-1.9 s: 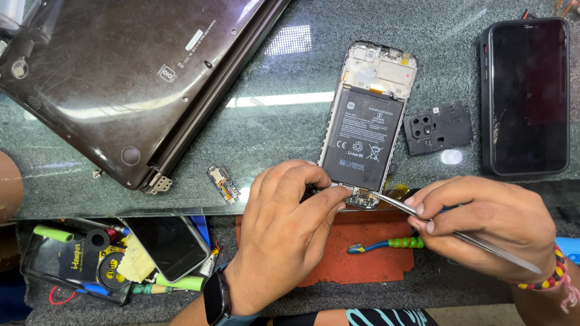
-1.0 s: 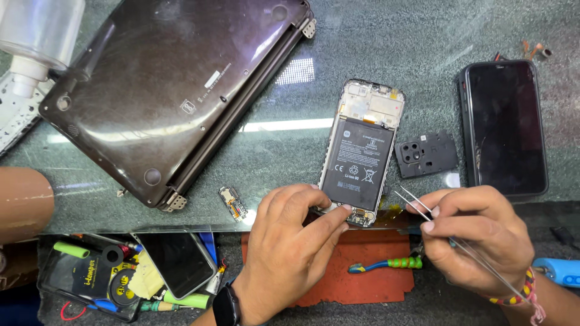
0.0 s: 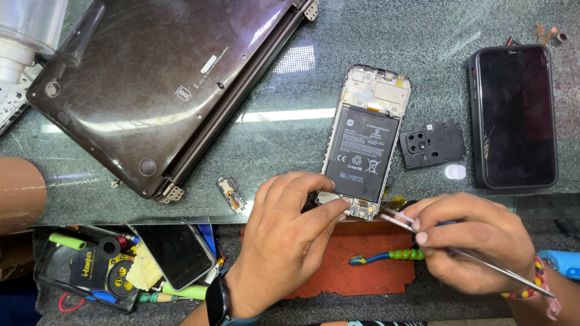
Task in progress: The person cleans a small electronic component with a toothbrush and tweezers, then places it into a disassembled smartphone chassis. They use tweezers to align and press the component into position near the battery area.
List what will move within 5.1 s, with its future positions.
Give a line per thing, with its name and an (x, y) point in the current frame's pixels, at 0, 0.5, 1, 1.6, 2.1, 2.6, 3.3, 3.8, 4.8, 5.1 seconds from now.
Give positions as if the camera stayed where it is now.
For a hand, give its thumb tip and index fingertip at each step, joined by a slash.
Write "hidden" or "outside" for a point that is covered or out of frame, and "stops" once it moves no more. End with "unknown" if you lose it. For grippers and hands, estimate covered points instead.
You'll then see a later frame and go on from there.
metal tweezers: (464, 252) (425, 244) (419, 240) (417, 237) stops
right hand: (420, 243)/(423, 236) (381, 243)/(373, 221) (378, 246)/(370, 221) (376, 239)/(370, 216) (377, 240)/(366, 218) (373, 242)/(367, 219) (373, 242)/(364, 219) (375, 238)/(365, 219) (377, 231)/(374, 214) (376, 234)/(369, 212)

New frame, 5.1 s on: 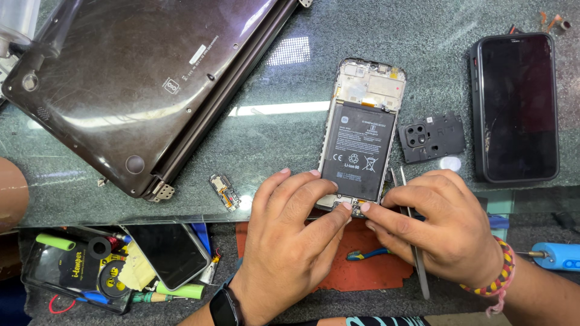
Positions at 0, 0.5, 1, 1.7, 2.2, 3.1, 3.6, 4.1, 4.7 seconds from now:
metal tweezers: (412, 234) (412, 234) (411, 235) (424, 238) (486, 238) (463, 248) (458, 249) (474, 240) (472, 243)
left hand: (338, 226)/(348, 206) (339, 227)/(347, 207) (338, 227)/(346, 207) (339, 227)/(345, 207) (350, 230)/(363, 206) (351, 227)/(359, 203) (351, 226)/(358, 203) (350, 226)/(357, 203) (368, 249)/(368, 235)
right hand: (374, 231)/(366, 209) (376, 232)/(367, 210) (374, 233)/(364, 210) (380, 227)/(389, 206) (467, 215)/(447, 220) (404, 240)/(420, 237) (399, 245)/(414, 236) (410, 235)/(421, 230) (417, 258)/(426, 248)

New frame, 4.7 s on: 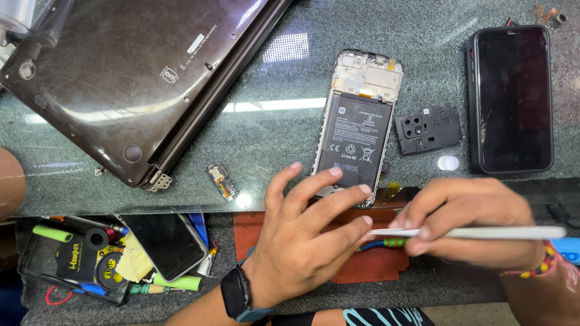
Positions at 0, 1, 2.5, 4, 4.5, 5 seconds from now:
metal tweezers: (468, 233) (462, 221) (415, 255) (409, 233) (405, 233) (417, 235)
left hand: (366, 240)/(365, 226) (345, 221)/(357, 200) (348, 219)/(351, 197) stops
right hand: (413, 249)/(423, 238) (405, 218)/(412, 203) (378, 231)/(389, 232) (380, 218)/(369, 195) (372, 211)/(373, 194) (381, 213)/(383, 196)

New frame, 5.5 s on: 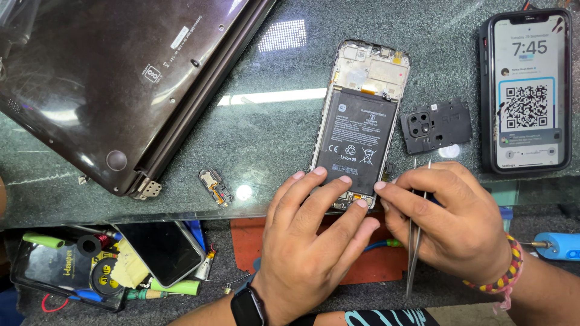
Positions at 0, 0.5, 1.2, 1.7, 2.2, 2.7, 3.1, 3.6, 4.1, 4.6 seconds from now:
metal tweezers: (416, 232) (420, 233) (430, 204) (429, 197) (427, 208) (425, 223) (424, 229) (417, 238) (419, 245) (471, 245)
left hand: (372, 227)/(364, 202) (370, 225)/(364, 213) (371, 225)/(363, 212) (368, 223)/(363, 208) (368, 223)/(364, 209) (368, 224)/(361, 212) (367, 224)/(360, 205) (359, 227)/(356, 208) (353, 237)/(359, 218) (357, 228)/(354, 207)
right hand: (385, 208)/(382, 188) (390, 215)/(382, 197) (400, 187)/(394, 167) (404, 184)/(393, 162) (402, 197)/(389, 175) (402, 214)/(385, 193) (400, 225)/(382, 200) (391, 236)/(375, 208) (387, 232)/(379, 207) (417, 235)/(429, 232)

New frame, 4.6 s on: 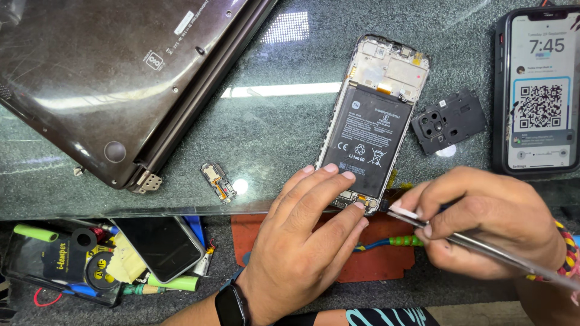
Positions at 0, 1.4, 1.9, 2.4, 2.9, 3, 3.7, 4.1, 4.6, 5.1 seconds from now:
metal tweezers: (480, 246) (471, 240) (471, 242) (474, 244) (472, 244) (473, 244) (474, 237) (469, 240) stops
small dark charging circuit board: (354, 204) (353, 206) (355, 207) (354, 207) (354, 206) (354, 206) (362, 209) (365, 210) (355, 206) (354, 207)
left hand: (362, 228)/(361, 206) (362, 228)/(362, 204) (358, 233)/(367, 212) (357, 234)/(365, 210) (356, 231)/(365, 209) (355, 231)/(365, 209) (363, 226)/(357, 205) (362, 228)/(358, 206) (356, 231)/(360, 206) (351, 231)/(359, 208)
right hand: (424, 236)/(436, 233) (406, 236)/(418, 225) (407, 240)/(421, 228) (409, 239)/(424, 231) (406, 238)/(426, 230) (406, 238)/(426, 230) (407, 237)/(420, 225) (404, 238)/(413, 225) (404, 241)/(413, 227) (405, 242)/(418, 228)

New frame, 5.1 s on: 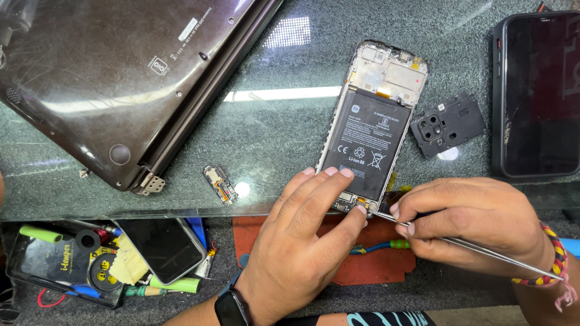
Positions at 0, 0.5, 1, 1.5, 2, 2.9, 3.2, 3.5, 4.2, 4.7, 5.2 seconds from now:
metal tweezers: (468, 245) (468, 247) (456, 254) (463, 254) (466, 247) (466, 232) stops
left hand: (351, 232)/(359, 209) (352, 234)/(361, 208) (351, 238)/(360, 208) (352, 241)/(364, 214) stops

